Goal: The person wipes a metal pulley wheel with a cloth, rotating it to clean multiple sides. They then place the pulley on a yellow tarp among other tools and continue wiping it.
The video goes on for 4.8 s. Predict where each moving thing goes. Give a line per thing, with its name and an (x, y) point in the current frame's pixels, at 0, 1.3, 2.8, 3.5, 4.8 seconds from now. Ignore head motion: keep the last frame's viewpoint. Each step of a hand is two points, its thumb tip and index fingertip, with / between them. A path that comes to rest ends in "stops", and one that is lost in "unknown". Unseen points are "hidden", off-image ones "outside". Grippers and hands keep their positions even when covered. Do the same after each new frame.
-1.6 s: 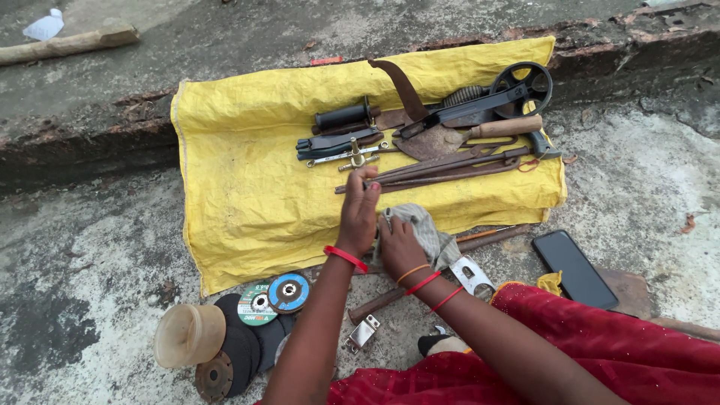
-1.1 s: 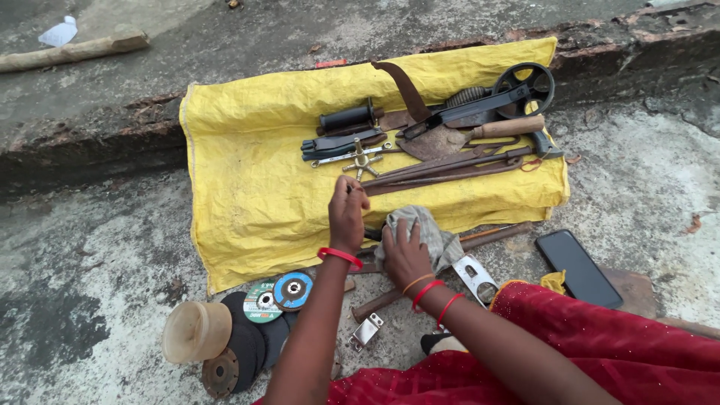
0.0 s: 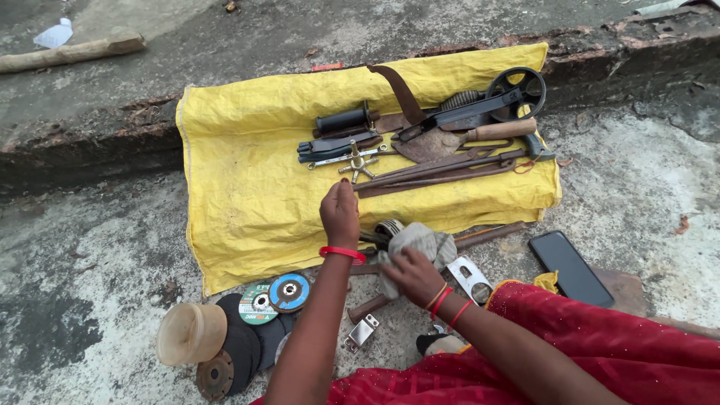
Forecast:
gray striped cloth: (423, 245) (414, 229) (418, 255) (421, 254) (394, 231)
pulley wheel with black bracket: (384, 232) (376, 234) (362, 234) (370, 250) (363, 226)
left hand: (343, 181)/(354, 197) (346, 183)/(357, 201) (294, 230)/(295, 227) (321, 274)/(311, 270) (379, 238)/(362, 213)
right hand: (396, 277)/(382, 261) (395, 250)/(389, 238) (406, 217)/(419, 210) (407, 221)/(420, 213) (380, 187)/(374, 199)

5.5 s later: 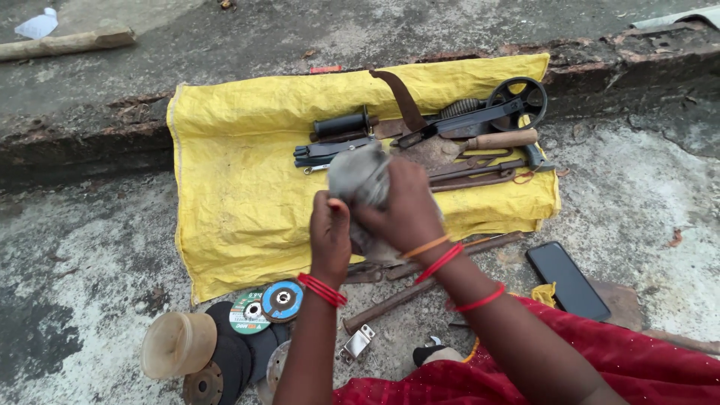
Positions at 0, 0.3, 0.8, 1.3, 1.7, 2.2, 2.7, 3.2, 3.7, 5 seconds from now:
gray striped cloth: (360, 182) (372, 185) (398, 220) (370, 197) (391, 224) (397, 201) (368, 193) (353, 226) (396, 252) (391, 242)
pulley wheel with black bracket: (354, 225) (362, 224) (370, 223) (357, 234) (361, 227) (359, 212) (353, 224) (361, 204) (372, 212) (355, 216)
left hand: (336, 199)/(347, 195) (341, 214)/(353, 218) (348, 207)/(352, 222) (332, 210)/(351, 213) (339, 214)/(347, 225) (320, 198)/(331, 203) (326, 202)/(336, 209) (323, 198)/(332, 200) (343, 207)/(347, 222) (316, 191)/(325, 201)
right hand: (354, 202)/(371, 163) (370, 191)/(384, 159) (394, 176)/(389, 160) (359, 200)/(362, 158) (392, 175)/(387, 163) (380, 183)/(396, 156) (362, 192)/(383, 156) (335, 269)/(334, 254) (400, 161)/(394, 158) (369, 201)/(382, 178)

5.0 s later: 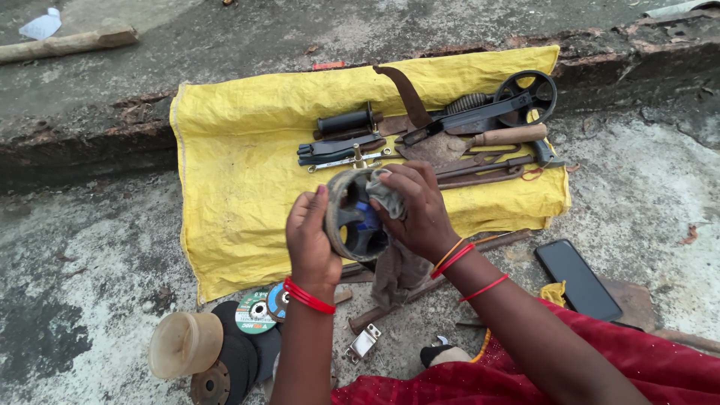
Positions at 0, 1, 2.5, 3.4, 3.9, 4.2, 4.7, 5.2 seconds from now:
gray striped cloth: (394, 242) (358, 240) (399, 281) (343, 214) (371, 192) (384, 243) (377, 233) (398, 237)
pulley wheel with black bracket: (358, 215) (331, 206) (338, 204) (317, 229) (346, 228) (353, 223) (343, 225) (359, 224)
left hand: (317, 190)/(327, 200) (287, 197)/(297, 211) (333, 200)/(312, 184) (309, 219)/(308, 175) (346, 226)/(332, 171) (368, 243)/(326, 169) (340, 229)/(329, 168) (378, 250)/(331, 167)
right hand: (372, 200)/(384, 177) (349, 226)/(365, 211) (354, 240)/(362, 212) (334, 227)/(333, 194) (360, 195)/(380, 162) (365, 188)/(375, 172) (362, 213)/(371, 188) (370, 185)/(371, 175)

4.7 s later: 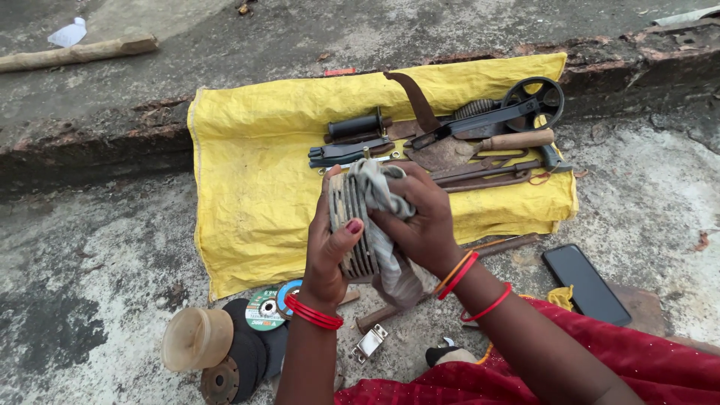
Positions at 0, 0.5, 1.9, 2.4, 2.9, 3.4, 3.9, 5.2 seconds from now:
gray striped cloth: (385, 231) (405, 236) (375, 244) (373, 224) (382, 253) (381, 256) (361, 233) (390, 219)
pulley wheel with black bracket: (352, 223) (368, 221) (344, 224) (344, 232) (359, 220) (349, 215) (325, 216) (329, 215)
left hand: (349, 225)/(339, 168) (386, 246)/(342, 167) (323, 201)/(345, 193) (336, 202)/(360, 193) (370, 239)/(350, 172) (356, 246)/(334, 166) (313, 214)/(317, 167) (318, 212)/(317, 168)
right hand: (371, 212)/(379, 187) (379, 185)/(379, 175) (398, 265)/(377, 258) (388, 221)/(364, 210) (381, 217)/(373, 210) (363, 233)/(362, 197) (368, 254)/(363, 252) (386, 229)/(386, 222)

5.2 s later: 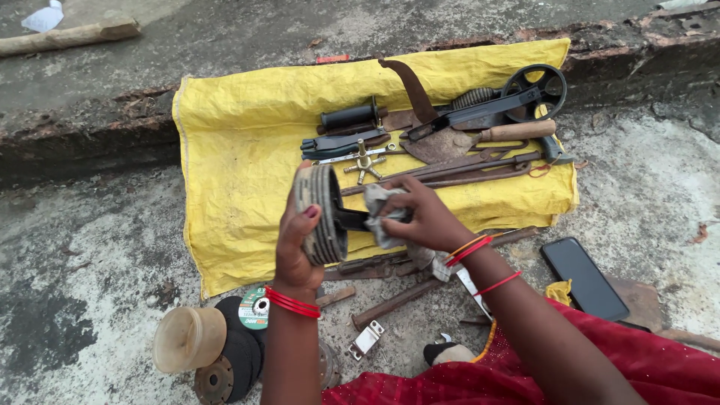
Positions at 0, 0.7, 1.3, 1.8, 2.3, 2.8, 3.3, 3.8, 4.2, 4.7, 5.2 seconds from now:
gray striped cloth: (389, 216) (416, 235) (416, 238) (423, 243) (420, 232) (424, 252) (375, 220) (405, 230) (406, 251) (423, 198) (381, 276)
pulley wheel with black bracket: (325, 215) (306, 220) (287, 217) (282, 218) (313, 218) (291, 219) (338, 221) (283, 219) (262, 221) (293, 236) (307, 234)
left hand: (312, 213)/(311, 164) (281, 225)/(285, 165) (242, 216)/(255, 171) (231, 214)/(255, 184) (281, 215)/(286, 175) (251, 214)/(268, 183) (321, 216)/(318, 176) (243, 216)/(261, 184) (207, 218)/(227, 187) (255, 265)/(277, 171) (280, 267)/(287, 172)
right hand: (385, 227)/(384, 219) (406, 229)/(407, 220) (416, 217)/(419, 214) (425, 222)/(427, 218) (419, 215)/(420, 210) (428, 232)/(428, 227) (373, 236)/(374, 223) (413, 236)/(396, 207) (425, 257)/(410, 238) (432, 206)/(412, 170) (366, 292)/(353, 265)

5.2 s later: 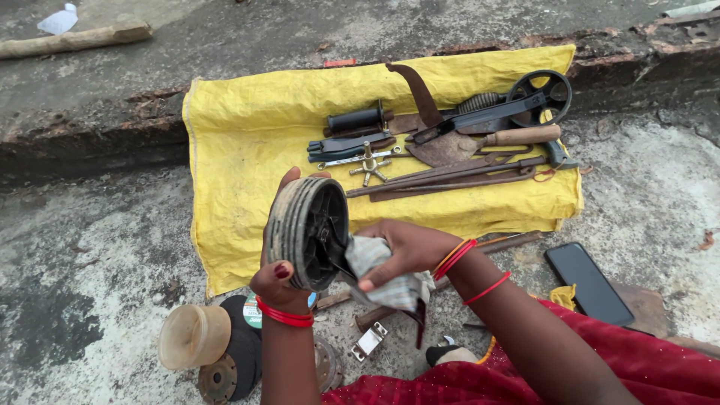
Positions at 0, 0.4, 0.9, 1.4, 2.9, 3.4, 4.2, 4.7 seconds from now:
gray striped cloth: (385, 276) (400, 274) (403, 285) (418, 287) stops
pulley wheel with black bracket: (313, 233) (266, 230) (238, 229) (240, 223) (372, 163) (419, 124) (529, 107) (520, 73)
left hand: (287, 264)/(294, 172) (219, 255)/(227, 174) (196, 253)/(192, 187) (207, 245)/(190, 189) (348, 163)/(323, 125) (432, 99)/(384, 75) (438, 200)/(418, 185) (462, 173)/(446, 169)
right hand: (369, 291)/(357, 265) (407, 289)/(375, 267) (426, 284)/(393, 258) (432, 255)/(421, 235) (459, 194)/(449, 177) (450, 187)/(442, 180) (453, 167)/(451, 160) (479, 129)/(478, 127)

